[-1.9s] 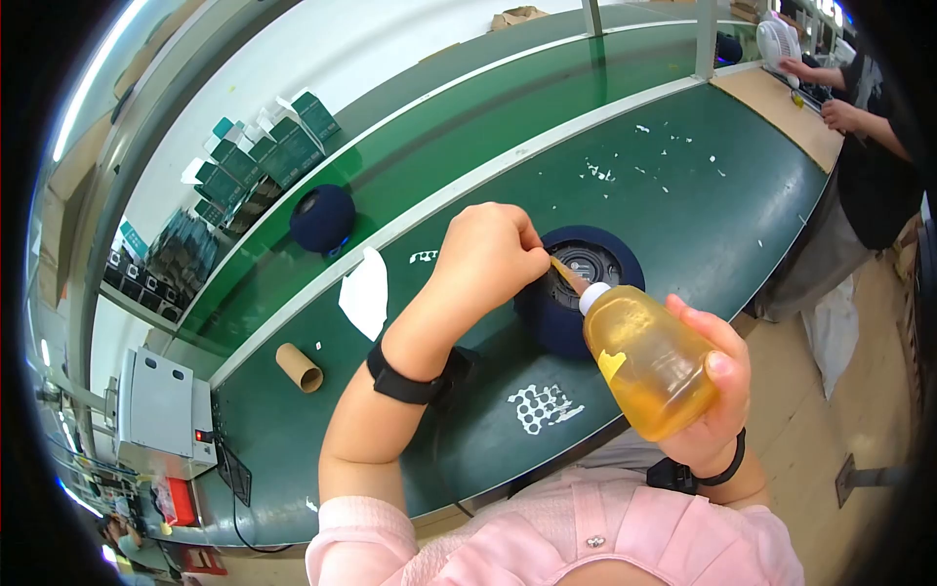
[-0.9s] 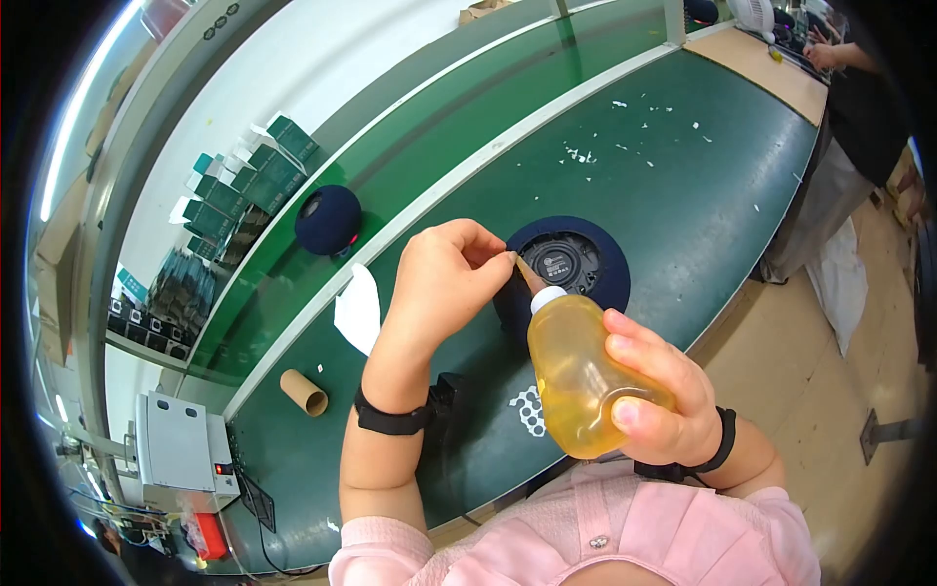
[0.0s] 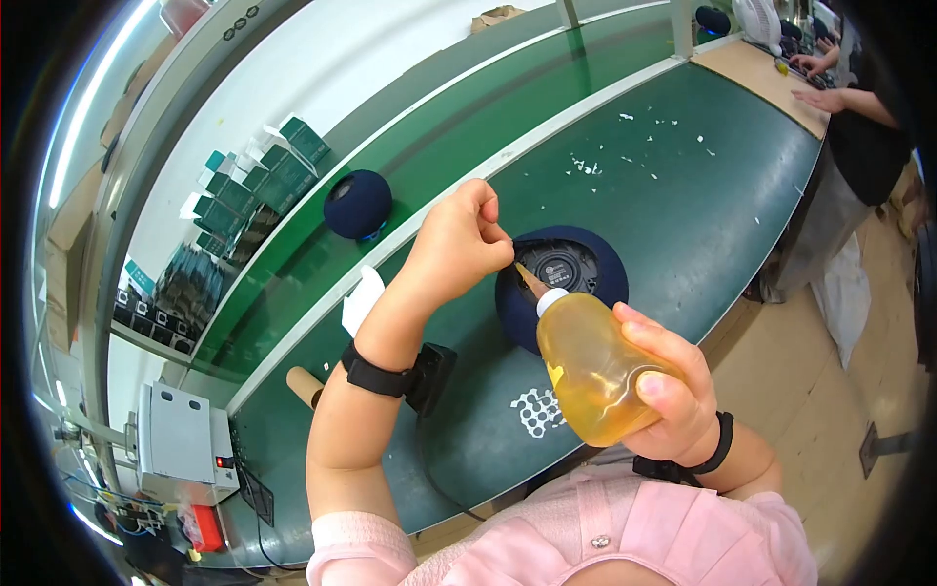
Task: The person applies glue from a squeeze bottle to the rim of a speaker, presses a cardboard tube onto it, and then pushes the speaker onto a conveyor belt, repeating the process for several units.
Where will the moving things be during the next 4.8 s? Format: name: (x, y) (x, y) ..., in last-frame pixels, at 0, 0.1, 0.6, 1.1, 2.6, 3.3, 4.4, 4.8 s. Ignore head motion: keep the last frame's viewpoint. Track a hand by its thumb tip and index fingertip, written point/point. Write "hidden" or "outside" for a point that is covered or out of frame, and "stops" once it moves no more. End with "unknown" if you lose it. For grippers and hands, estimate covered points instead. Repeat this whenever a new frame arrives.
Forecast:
yellow glue squeeze bottle: (593, 366) (594, 367) (608, 369) (627, 349) (688, 293) (745, 225) (728, 179) (727, 116)
navy spherical speaker: (562, 290) (561, 291) (562, 295) (558, 299) (560, 303) (599, 262) (692, 105) (692, 105)
navy spherical speaker: (357, 204) (357, 204) (357, 204) (357, 204) (357, 204) (357, 204) (465, 122) (506, 169)
left hand: (500, 245)/(482, 221) (498, 246)/(481, 223) (500, 257)/(485, 233) (494, 265)/(476, 243) (502, 254)/(479, 238) (590, 305)/(534, 235) (480, 129)/(419, 106) (520, 199)/(448, 133)
right hand: (587, 397)/(625, 385) (588, 395)/(632, 377) (597, 397)/(672, 362) (612, 381)/(693, 325) (697, 321)/(763, 251) (785, 236)/(738, 207) (757, 181)/(732, 166) (752, 125)/(727, 115)

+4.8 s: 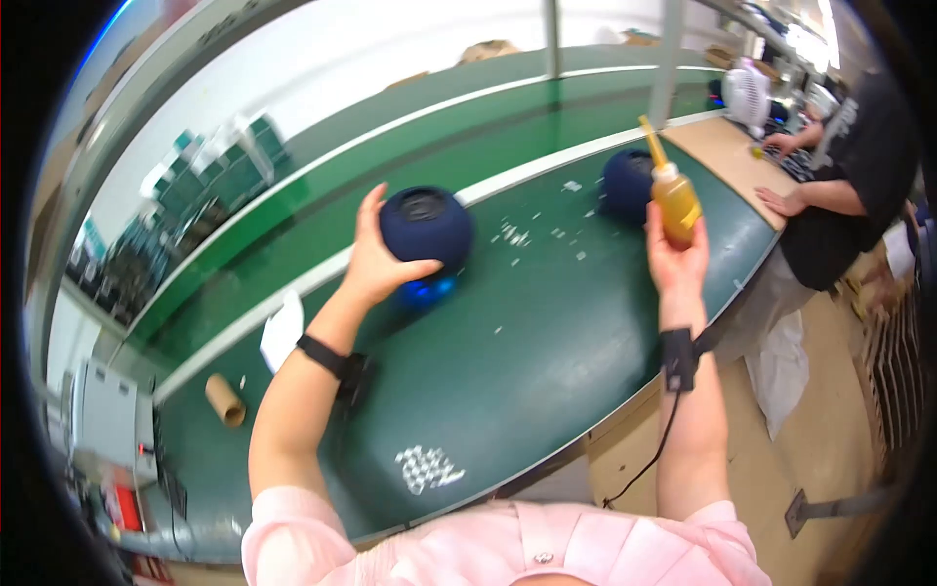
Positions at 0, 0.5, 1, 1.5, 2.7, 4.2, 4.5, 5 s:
yellow glue squeeze bottle: (675, 202) (611, 298) (597, 314) (605, 312) (608, 325) (604, 311) (600, 313) (596, 322)
navy spherical speaker: (425, 234) (451, 362) stops
brown cardboard tube: (224, 400) (224, 400) (253, 340) (416, 320) (434, 330) (213, 400) (222, 417) (222, 417)
left hand: (433, 266)/(380, 186) (343, 383)/(315, 335) (245, 349)/(226, 297) (422, 347)/(415, 271) (436, 365)/(433, 275) (219, 389)/(183, 374) (356, 391)/(346, 348) (400, 366)/(394, 343)
right hand: (699, 216)/(676, 200) (640, 309)/(605, 287) (633, 317)/(593, 296) (642, 319)/(603, 296) (641, 322)/(590, 304) stops

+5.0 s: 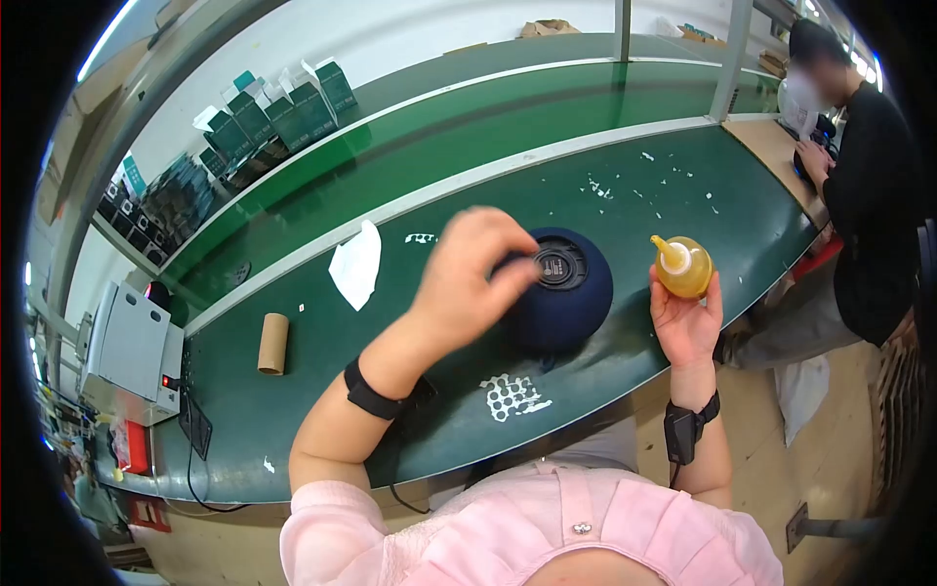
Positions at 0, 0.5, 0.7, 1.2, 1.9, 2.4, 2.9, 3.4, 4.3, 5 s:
yellow glue squeeze bottle: (682, 267) (698, 279) (711, 284) (703, 284) (684, 272) (672, 272) (632, 285) (553, 342) (589, 346) (626, 326)
navy spherical speaker: (553, 290) (551, 291) (560, 297) (515, 281) (524, 276) (533, 286) (534, 285) (537, 284) (536, 285) (541, 303)
left hand: (529, 272)/(531, 245) (536, 230)/(535, 219) (515, 242)/(520, 237) (502, 243)/(492, 226) (507, 227)/(515, 214) (484, 234)/(498, 227) (491, 239)/(501, 229) (489, 238)/(500, 231) (491, 239)/(502, 233) (474, 256)/(496, 246)
right hand: (716, 271)/(681, 249) (733, 298)/(711, 261) (745, 300)/(723, 265) (736, 294)/(716, 265) (722, 284)/(703, 251) (692, 289)/(708, 256) (620, 314)/(714, 262) (632, 379)/(588, 326) (660, 363)/(639, 306) (593, 361)/(711, 303)

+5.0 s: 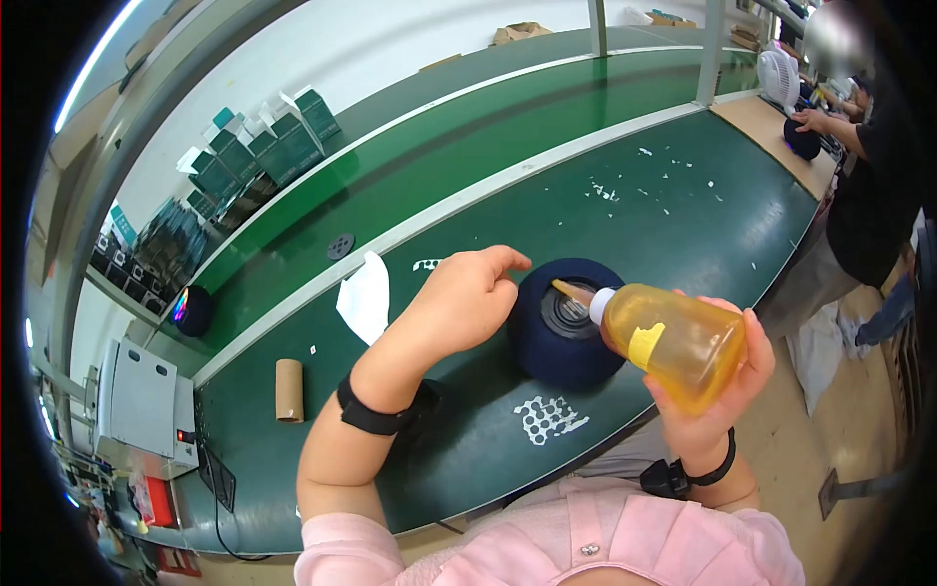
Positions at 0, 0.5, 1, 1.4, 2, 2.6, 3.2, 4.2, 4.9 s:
yellow glue squeeze bottle: (671, 341) (694, 340) (690, 349) (673, 393) (657, 398) (667, 393) (683, 378) (680, 369) (666, 390)
left hand: (496, 282)/(515, 267) (569, 259)/(579, 242) (529, 275)/(543, 264) (514, 286)/(504, 266) (516, 288)/(502, 270) (513, 290)/(504, 265) (523, 291)/(509, 273) (578, 257)/(577, 239) (525, 278)/(512, 247)
right hand: (638, 379)/(753, 309) (683, 379)/(768, 298) (680, 393)/(763, 300) (758, 399)/(720, 335) (720, 433)/(727, 407) (688, 421)/(731, 391) (727, 396)/(749, 346) (765, 343)/(716, 323) (746, 385)/(696, 345)

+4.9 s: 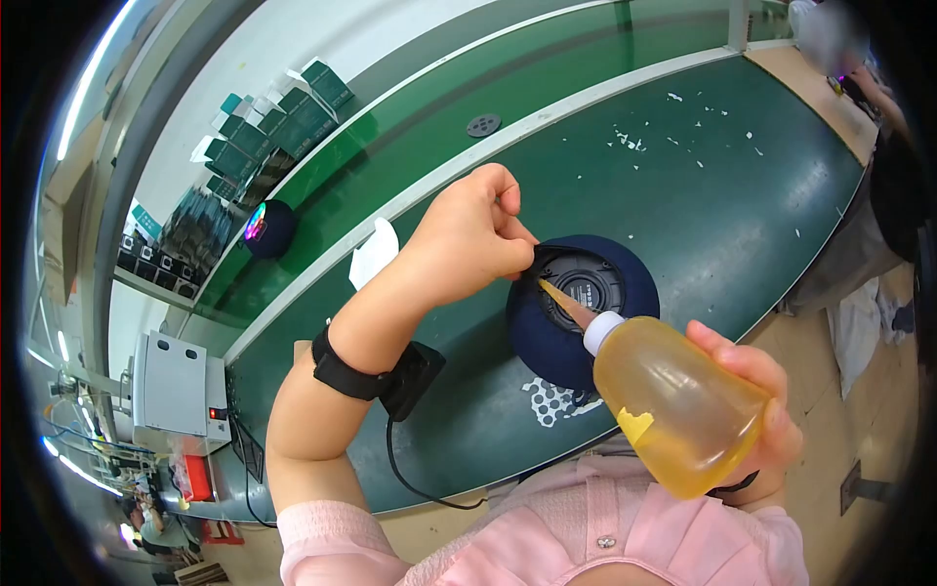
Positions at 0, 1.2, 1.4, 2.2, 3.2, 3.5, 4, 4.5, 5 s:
yellow glue squeeze bottle: (675, 400) (692, 388) (691, 391) (671, 392) (695, 399) (690, 366) (705, 345) (724, 351) (736, 297)
left hand: (523, 247)/(505, 212) (533, 238)/(525, 216) (585, 251)/(603, 227) (527, 247)/(521, 208) (527, 249)/(516, 211) (527, 252)/(515, 211) (528, 249)/(517, 211) (530, 248)/(518, 212) (509, 255)/(487, 222)
right hand: (774, 409)/(720, 345) (795, 400)/(738, 352) (774, 417)/(738, 353) (765, 408)/(712, 353) (795, 415)/(747, 349) (765, 419)/(745, 330) (688, 404)/(798, 318) (698, 403)/(814, 310) (761, 322)/(787, 270)

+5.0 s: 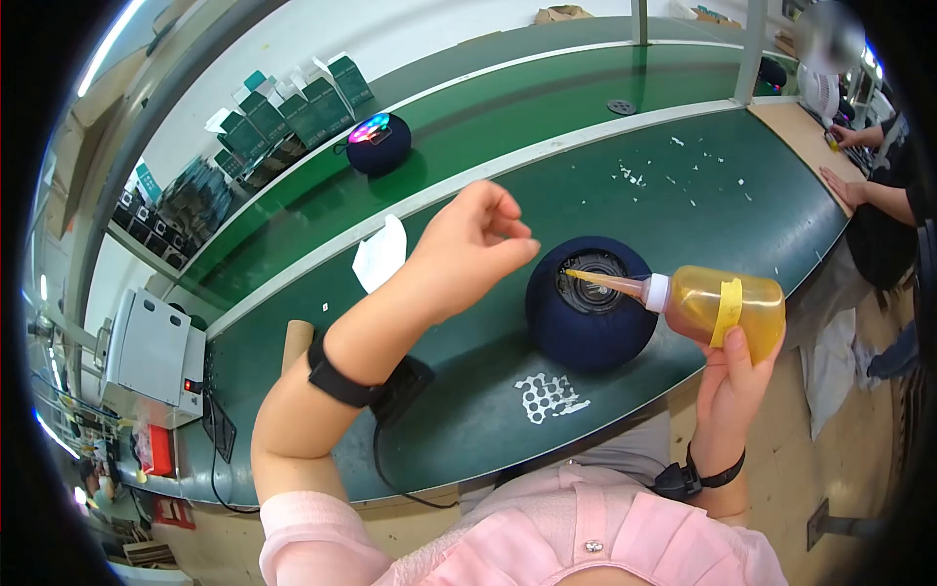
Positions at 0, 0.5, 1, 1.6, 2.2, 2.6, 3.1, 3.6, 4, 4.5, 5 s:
yellow glue squeeze bottle: (717, 309) (697, 282) (767, 273) (753, 261) (738, 253) (737, 255) (736, 255) (750, 265) (751, 290) (735, 289) (751, 295)
navy spherical speaker: (590, 303) (591, 306) (628, 179) (837, 150) stops
navy spherical speaker: (378, 144) (378, 144) (378, 144) (378, 144) (442, 87) (448, 90) (476, 88) (580, 222) (570, 309) stops
brown cardboard tube: (297, 346) (297, 346) (297, 346) (297, 346) (297, 346) (297, 346) (297, 346) (297, 346) (297, 346) (294, 333) (546, 263)
left hand: (528, 253)/(511, 222) (574, 376)/(526, 267) (650, 214)/(585, 149) (520, 97)/(498, 86) (447, 109)/(425, 149) (451, 100)/(443, 132) (452, 100)/(450, 105) (540, 278)/(575, 236) (530, 383)/(551, 334) (308, 361)/(275, 328) (550, 279)/(553, 211)
right hand: (739, 328)/(763, 291) (734, 284)/(696, 262) (785, 279)/(752, 255) (775, 261)/(738, 250) (763, 253)/(722, 240) (764, 257)/(727, 241) (764, 256)/(729, 240) (776, 270)/(737, 250) (774, 297)/(733, 278) (765, 294)/(722, 275) (782, 301)/(741, 278)

